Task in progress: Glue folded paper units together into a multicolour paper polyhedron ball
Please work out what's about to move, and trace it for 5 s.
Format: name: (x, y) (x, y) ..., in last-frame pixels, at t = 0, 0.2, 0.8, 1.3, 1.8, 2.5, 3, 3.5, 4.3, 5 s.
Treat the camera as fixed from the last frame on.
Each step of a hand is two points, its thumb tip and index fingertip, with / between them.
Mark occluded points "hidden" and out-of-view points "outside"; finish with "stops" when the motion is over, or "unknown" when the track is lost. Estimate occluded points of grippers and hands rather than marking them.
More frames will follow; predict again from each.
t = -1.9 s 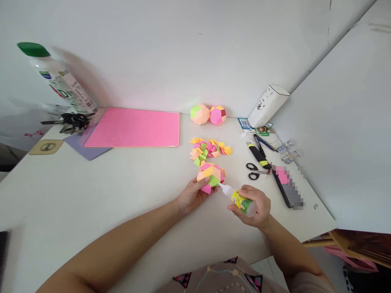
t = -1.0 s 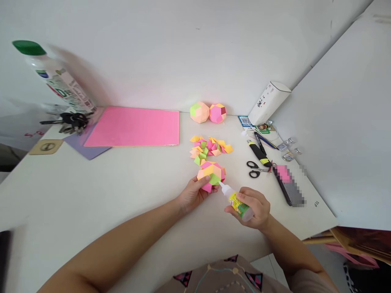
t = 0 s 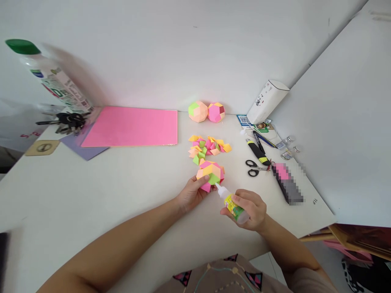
glue bottle with yellow-green label: (233, 207) (237, 204) (237, 204) (235, 207) (235, 206) (240, 198) (237, 202) (243, 197) (241, 196) (246, 179)
right hand: (224, 209)/(231, 198) (224, 207)/(232, 197) (226, 205)/(233, 196) (225, 206)/(231, 198) (225, 203)/(231, 197) (231, 196)/(237, 194) (228, 198)/(233, 197) (232, 196)/(238, 193) (230, 195)/(238, 188) (241, 176)/(245, 174)

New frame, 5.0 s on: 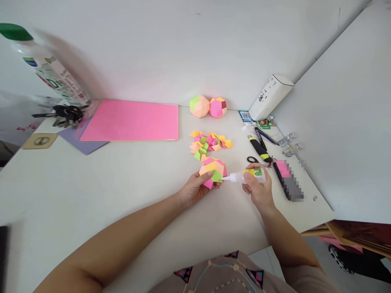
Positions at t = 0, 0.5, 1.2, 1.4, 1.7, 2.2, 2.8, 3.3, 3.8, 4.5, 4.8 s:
glue bottle with yellow-green label: (249, 176) (248, 173) (248, 175) (248, 178) (248, 183) (248, 185) (246, 187) (248, 188) (246, 192) (246, 192) (243, 195)

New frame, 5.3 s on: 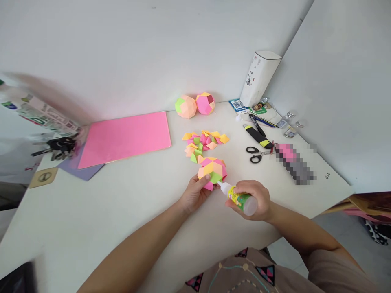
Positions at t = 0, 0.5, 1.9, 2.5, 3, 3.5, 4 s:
left hand: (211, 174)/(215, 174) (210, 173)/(216, 174) (209, 175)/(214, 177) (209, 175)/(213, 176) (210, 175)/(214, 176) (211, 176)/(214, 177) (216, 182)/(215, 176)

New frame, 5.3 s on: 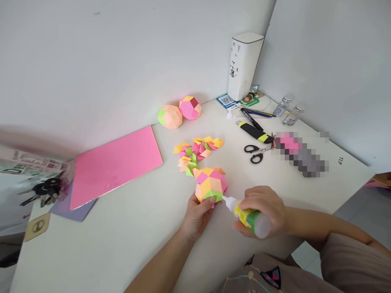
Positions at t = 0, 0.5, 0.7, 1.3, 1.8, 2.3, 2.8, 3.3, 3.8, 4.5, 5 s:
glue bottle with yellow-green label: (249, 216) (251, 221) (252, 222) (247, 218) (248, 217) (248, 217) (252, 213) (251, 181) (247, 175) (249, 175) (247, 179)
right hand: (237, 224)/(241, 209) (235, 227)/(240, 212) (236, 227)/(241, 213) (235, 226)/(239, 211) (236, 226)/(240, 210) (237, 226)/(240, 213) (240, 216)/(242, 202) (243, 180)/(245, 174) (240, 170)/(241, 168) (244, 172)/(244, 169) (241, 175)/(241, 173)

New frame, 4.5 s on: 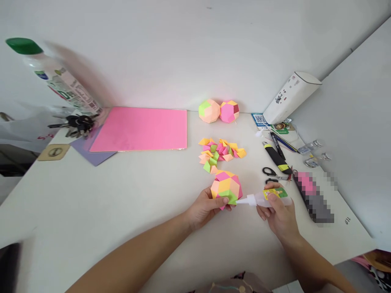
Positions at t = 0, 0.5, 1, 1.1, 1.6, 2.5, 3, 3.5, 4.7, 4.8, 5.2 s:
partly assembled multicolour paper ball: (226, 189) (226, 189) (226, 189) (226, 190) (226, 189) (229, 190) (230, 190) (230, 191) (218, 186) (211, 184) (210, 190)
glue bottle with yellow-green label: (271, 197) (267, 200) (269, 200) (267, 201) (268, 204) (275, 203) (273, 203) (270, 205) (282, 176) (270, 169) (265, 166)
left hand: (230, 200)/(231, 196) (231, 200)/(232, 195) (231, 201)/(232, 197) (231, 200)/(231, 196) (231, 200)/(232, 195) (230, 199)/(230, 195) (230, 201)/(230, 196) (230, 201)/(231, 194) (216, 193)/(217, 191) (211, 189)/(211, 184) (214, 194)/(212, 189)
right hand: (268, 192)/(265, 189) (265, 194)/(262, 191) (265, 196)/(264, 192) (263, 197)/(263, 194) (263, 200)/(264, 196) (264, 200)/(267, 196) (263, 201)/(266, 198) (260, 205)/(263, 199) (289, 169)/(277, 170) (273, 169)/(268, 163) (260, 171)/(265, 161)

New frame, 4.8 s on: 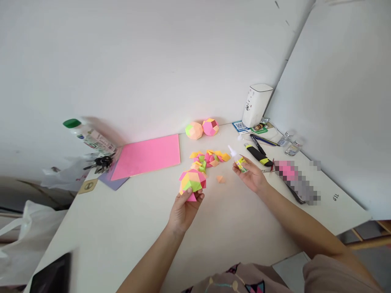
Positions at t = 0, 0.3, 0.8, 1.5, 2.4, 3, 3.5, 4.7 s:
peach folded paper unit: (221, 179) (221, 179) (221, 179) (221, 179) (210, 188) (212, 191) (210, 192) (208, 195)
left hand: (191, 186)/(193, 183) (198, 192)/(199, 188) (195, 193)/(198, 192) (197, 194)/(199, 191) (194, 193)/(197, 190) (195, 193)/(198, 190) (197, 193)/(200, 190) (201, 194)/(207, 194)
right hand: (242, 162)/(241, 159) (237, 167)/(241, 158) (235, 169)/(242, 160) (226, 180)/(225, 175) (212, 188)/(214, 187) (213, 188)/(216, 193) (212, 190)/(215, 194) (209, 192)/(211, 197)

